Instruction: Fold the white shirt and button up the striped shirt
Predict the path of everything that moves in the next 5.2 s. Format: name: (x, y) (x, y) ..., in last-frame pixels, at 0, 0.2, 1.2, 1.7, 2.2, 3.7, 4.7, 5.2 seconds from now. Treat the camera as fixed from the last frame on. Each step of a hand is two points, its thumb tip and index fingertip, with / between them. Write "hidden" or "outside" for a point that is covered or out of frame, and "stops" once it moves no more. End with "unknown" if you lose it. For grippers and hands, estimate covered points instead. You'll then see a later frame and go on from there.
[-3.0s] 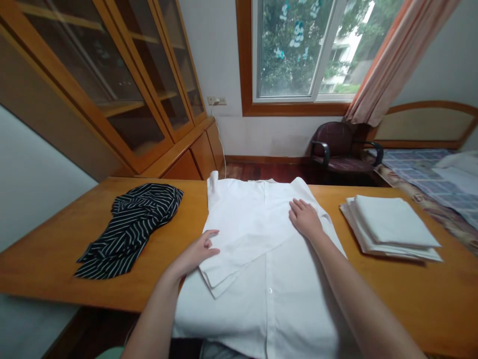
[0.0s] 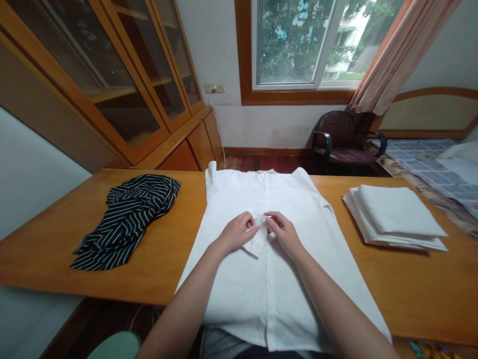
left hand: (258, 228)/(253, 228) (263, 233)/(254, 229) (246, 217)/(245, 219) (239, 211)/(246, 213) (247, 221)/(249, 221) (241, 225)/(241, 214) (241, 219)/(241, 212) (236, 218)/(240, 222)
right hand: (268, 219)/(264, 216) (267, 221)/(264, 216) (270, 221)/(267, 220) (270, 220)/(269, 216) (275, 216)/(276, 205) (266, 224)/(270, 214) (262, 229)/(267, 212) (256, 233)/(256, 230)

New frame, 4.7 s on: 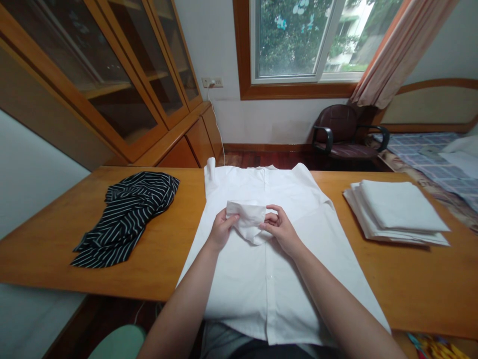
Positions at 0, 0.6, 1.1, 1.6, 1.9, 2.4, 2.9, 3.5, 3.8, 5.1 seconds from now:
left hand: (240, 216)/(240, 209) (235, 215)/(239, 219) (240, 220)/(240, 225) (236, 217)/(241, 209) (242, 240)/(237, 233) (240, 235)/(237, 237) (240, 230)/(236, 237) (236, 229)/(237, 216) (242, 233)/(245, 235) (247, 225)/(247, 226)
right hand: (262, 226)/(267, 209) (256, 230)/(256, 226) (249, 242)/(246, 240) (248, 247)/(244, 235) (249, 242)/(245, 232) (254, 235)/(253, 221) (247, 240)/(246, 226) (247, 238)/(243, 235) (250, 235)/(245, 235) (256, 226)/(255, 224)

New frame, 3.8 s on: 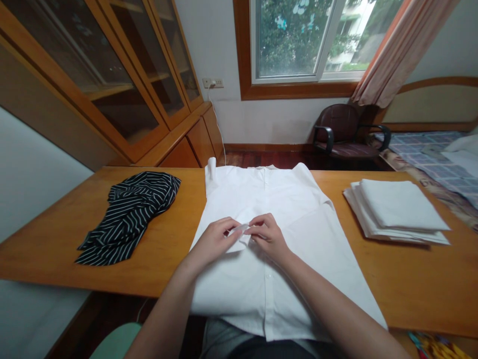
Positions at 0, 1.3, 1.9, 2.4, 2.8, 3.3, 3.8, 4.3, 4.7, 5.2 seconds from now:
left hand: (242, 231)/(245, 233) (246, 224)/(247, 225) (246, 217)/(246, 220) (250, 218)/(251, 222) (251, 219)/(251, 222) (253, 220)/(253, 223) (252, 221)/(254, 222) (253, 226)/(251, 226) stops
right hand: (250, 233)/(244, 233) (255, 224)/(255, 223) (258, 223)/(257, 222) (258, 222)/(258, 220) (258, 222)/(259, 220) (258, 221)/(260, 221) (258, 223)/(260, 222) (255, 225)/(257, 222) (253, 226)/(249, 224) (256, 227)/(252, 228)

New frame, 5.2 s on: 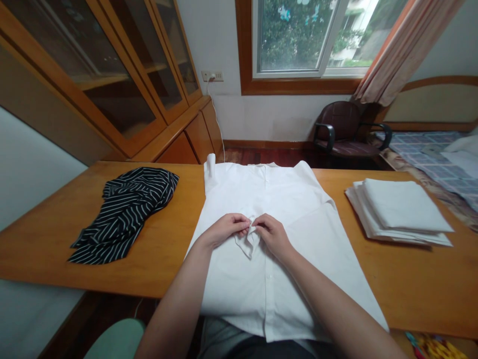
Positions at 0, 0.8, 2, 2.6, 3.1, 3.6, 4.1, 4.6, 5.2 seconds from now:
right hand: (256, 227)/(253, 228) (256, 230)/(248, 228) (263, 224)/(258, 225) (264, 223)/(261, 225) (266, 226)/(263, 227) (264, 224)/(262, 225) (262, 222)/(260, 220) stops

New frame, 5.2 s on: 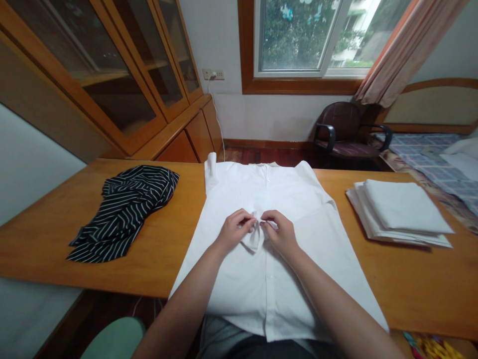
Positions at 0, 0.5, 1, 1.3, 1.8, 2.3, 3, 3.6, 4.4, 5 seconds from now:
left hand: (255, 221)/(256, 224) (254, 222)/(259, 220) (255, 224)/(258, 222) (254, 223)/(257, 222) (252, 221)/(256, 220) (252, 220)/(257, 218) (246, 215)/(246, 219) (244, 211)/(243, 214) (235, 205)/(237, 206) (211, 209)/(218, 215)
right hand: (264, 223)/(262, 221) (265, 225)/(267, 224) (263, 225)/(264, 224) (263, 225)/(261, 222) (263, 224)/(260, 223) (262, 224)/(256, 219) (271, 213)/(269, 214) (259, 223)/(265, 229) (261, 224)/(264, 212) (249, 242)/(245, 235)

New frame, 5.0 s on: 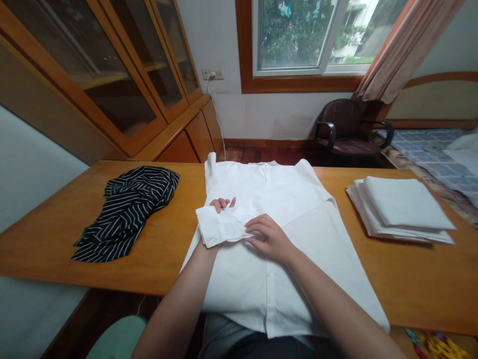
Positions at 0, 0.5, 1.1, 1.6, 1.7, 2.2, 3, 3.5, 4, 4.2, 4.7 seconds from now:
white button-up shirt: (268, 235) (269, 236) (268, 239) (269, 241) (268, 240) (269, 239) (268, 241) (267, 241) (267, 246) (265, 248) (265, 253)
left hand: (211, 208)/(218, 214) (219, 207)/(221, 211) (215, 242)/(202, 222) (206, 261)/(195, 239) (206, 262)/(195, 240) (206, 277)/(198, 246) (266, 259)/(269, 234) (246, 242)/(246, 224) (243, 254)/(242, 232) (242, 259)/(240, 236) (239, 275)/(238, 250)
right hand: (248, 240)/(245, 233) (253, 234)/(247, 234) (254, 239)/(248, 237) (314, 207)/(308, 193) (320, 204)/(314, 196) (331, 203)/(323, 196) (277, 207)/(276, 194) (302, 197)/(302, 186) (303, 203)/(303, 192) (300, 205)/(300, 193) (302, 213)/(302, 201)

